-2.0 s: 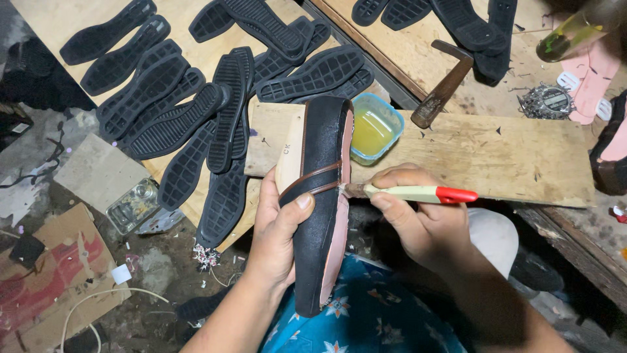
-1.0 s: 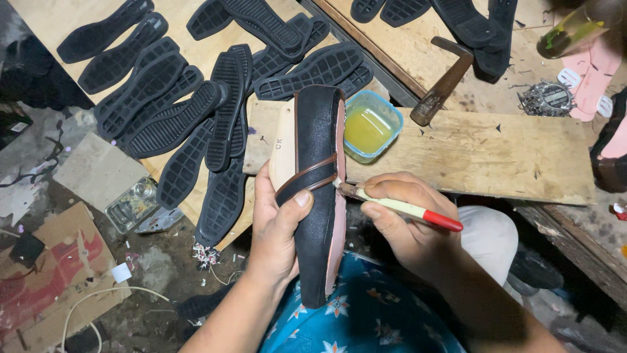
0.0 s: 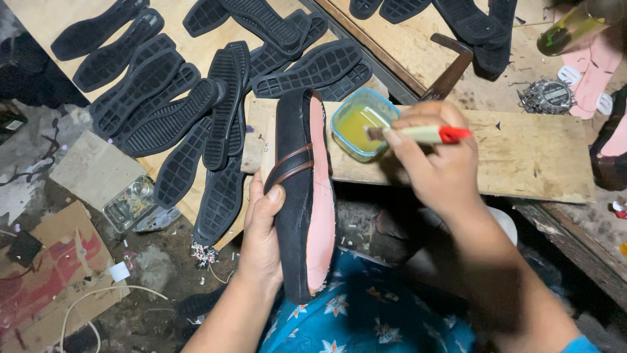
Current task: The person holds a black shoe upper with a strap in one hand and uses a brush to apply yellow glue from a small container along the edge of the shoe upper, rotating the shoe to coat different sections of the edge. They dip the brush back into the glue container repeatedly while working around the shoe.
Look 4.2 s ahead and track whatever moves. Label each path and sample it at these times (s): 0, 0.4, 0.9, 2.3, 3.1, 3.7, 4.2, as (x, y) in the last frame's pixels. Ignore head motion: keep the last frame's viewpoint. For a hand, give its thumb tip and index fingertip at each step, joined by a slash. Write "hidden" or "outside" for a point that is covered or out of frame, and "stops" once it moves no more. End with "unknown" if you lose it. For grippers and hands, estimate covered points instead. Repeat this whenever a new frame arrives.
black shoe upper with strap on a last: (304, 193) (283, 192) (305, 184) (321, 182) (318, 182) (313, 182) (309, 180)
glue brush with cream and red handle: (419, 134) (389, 100) (419, 153) (417, 206) (416, 209) (410, 224) (406, 233)
left hand: (278, 188)/(281, 157) (236, 192)/(292, 175) (281, 187)/(292, 155) (318, 199)/(302, 140) (314, 195)/(297, 142) (311, 188)/(288, 141) (308, 183)/(288, 146)
right hand: (393, 142)/(398, 136) (374, 115)/(383, 104) (406, 151)/(395, 156) (391, 211)/(394, 194) (390, 211)/(396, 195) (380, 222)/(385, 205) (374, 234)/(379, 214)

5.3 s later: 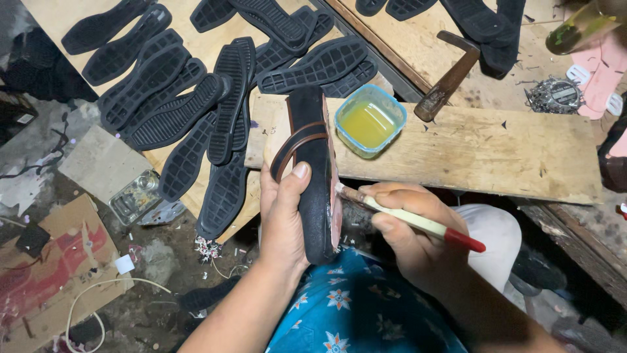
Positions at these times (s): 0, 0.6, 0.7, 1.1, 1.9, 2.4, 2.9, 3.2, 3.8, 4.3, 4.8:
glue brush with cream and red handle: (409, 219) (396, 228) (395, 230) (395, 239) (398, 236) (395, 249) (396, 259) (393, 259) (392, 263) (384, 266) (386, 269)
left hand: (302, 165)/(297, 141) (299, 164)/(289, 142) (299, 163)/(290, 142) (296, 158)/(296, 144) (294, 153)/(297, 141) (291, 151)/(301, 147) (289, 152)/(294, 141) (291, 153)/(300, 146) (289, 154)/(305, 150) (290, 152)/(306, 151) (285, 154)/(302, 148)
right hand: (381, 220)/(386, 200) (368, 229)/(371, 210) (367, 231)/(370, 211) (364, 242)/(369, 220) (370, 236)/(374, 219) (367, 249)/(368, 230) (363, 256)/(368, 237) (360, 256)/(366, 235) (362, 260)/(365, 243) (355, 256)/(360, 244) (357, 257)/(359, 248)

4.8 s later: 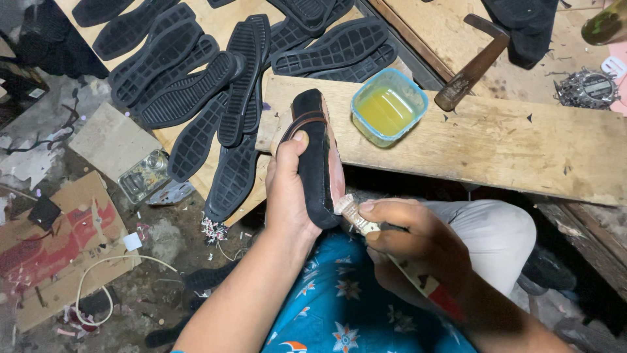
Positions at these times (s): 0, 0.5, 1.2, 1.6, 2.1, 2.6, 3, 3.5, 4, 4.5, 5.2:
black shoe upper with strap on a last: (315, 158) (315, 157) (291, 174) (275, 183) (282, 146) (289, 160) (296, 169) (314, 160) (313, 160) (315, 157) (318, 155)
glue brush with cream and red handle: (400, 260) (395, 260) (477, 198) (392, 168) (375, 138) (409, 88) (426, 102) (458, 133) (393, 189) (400, 178) (396, 182)
left hand: (299, 137)/(316, 131) (300, 136)/(319, 134) (254, 139)/(302, 118) (232, 143)/(297, 139) (293, 198)/(262, 107) (328, 204)/(269, 119) (331, 205)/(285, 130) (341, 197)/(307, 119) (341, 199)/(305, 118) (341, 192)/(308, 114) (340, 193)/(310, 113)
right hand: (369, 246)/(373, 237) (365, 249)/(371, 239) (434, 190)/(439, 179) (371, 174)/(370, 157) (355, 148)/(351, 137) (398, 101)/(409, 88) (411, 110)/(417, 102) (435, 136)/(428, 130) (360, 193)/(363, 167) (360, 178)/(364, 155) (362, 180)/(362, 157)

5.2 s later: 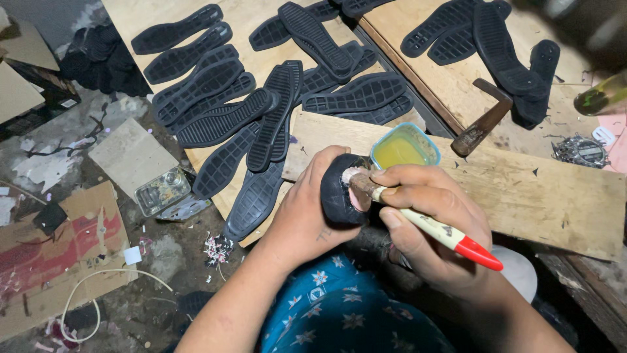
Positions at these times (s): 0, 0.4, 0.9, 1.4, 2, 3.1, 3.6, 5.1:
glue brush with cream and red handle: (422, 220) (420, 222) (420, 228) (424, 229) (420, 246) (415, 255) (410, 238) (418, 240)
right hand: (391, 215)/(394, 195) (387, 216)/(390, 195) (390, 223)/(392, 202) (393, 223)/(397, 203) (389, 233)/(394, 215) (386, 240)/(389, 225) (380, 226)/(386, 210) (388, 233)/(393, 214)

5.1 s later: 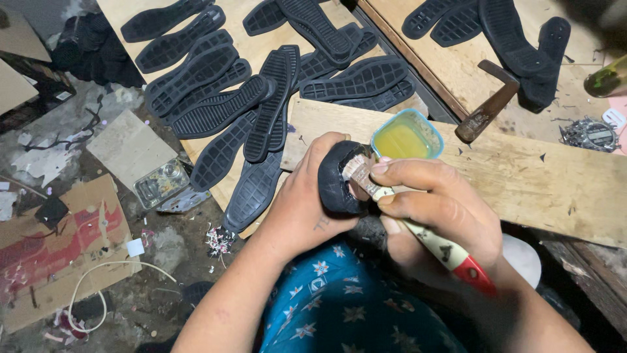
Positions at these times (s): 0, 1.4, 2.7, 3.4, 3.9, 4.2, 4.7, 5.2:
black shoe upper with strap on a last: (343, 176) (339, 174) (366, 218) (364, 217) (362, 214) (362, 214) (366, 221) (363, 216)
glue brush with cream and red handle: (418, 229) (410, 246) (452, 259) (446, 261) (441, 265) (439, 271) (445, 263) (439, 268)
left hand: (362, 217)/(342, 137) (354, 216)/(338, 137) (384, 271)/(353, 160) (383, 268)/(352, 159) (382, 265)/(348, 158) (381, 267)/(349, 159) (383, 272)/(355, 165) (381, 270)/(349, 162)
right hand: (387, 222)/(393, 203) (383, 232)/(382, 219) (414, 240)/(421, 226) (409, 244)/(415, 232) (407, 253)/(413, 237) (408, 256)/(412, 246) (410, 248)/(414, 236) (405, 254)/(411, 241)

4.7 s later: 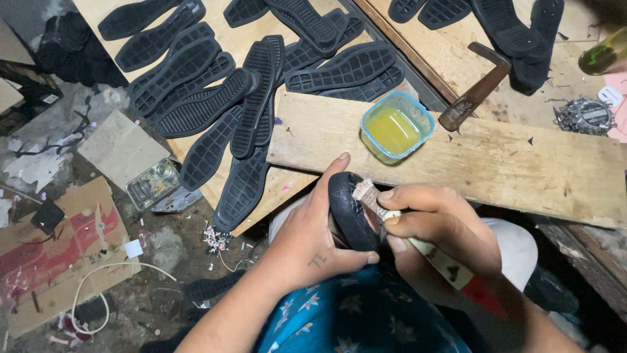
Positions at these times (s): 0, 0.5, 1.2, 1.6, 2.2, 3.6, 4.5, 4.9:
black shoe upper with strap on a last: (354, 212) (350, 207) (350, 207) (347, 205) (348, 204) (341, 198) stops
glue brush with cream and red handle: (431, 252) (426, 257) (426, 252) (419, 253) (423, 248) (420, 247) (425, 246) (444, 240)
left hand: (372, 263)/(341, 155) (370, 261)/(335, 152) (372, 261)/(335, 152) (371, 261)/(334, 153) (374, 261)/(335, 153) (370, 253)/(350, 180) (369, 249)/(352, 181) (364, 252)/(340, 162)

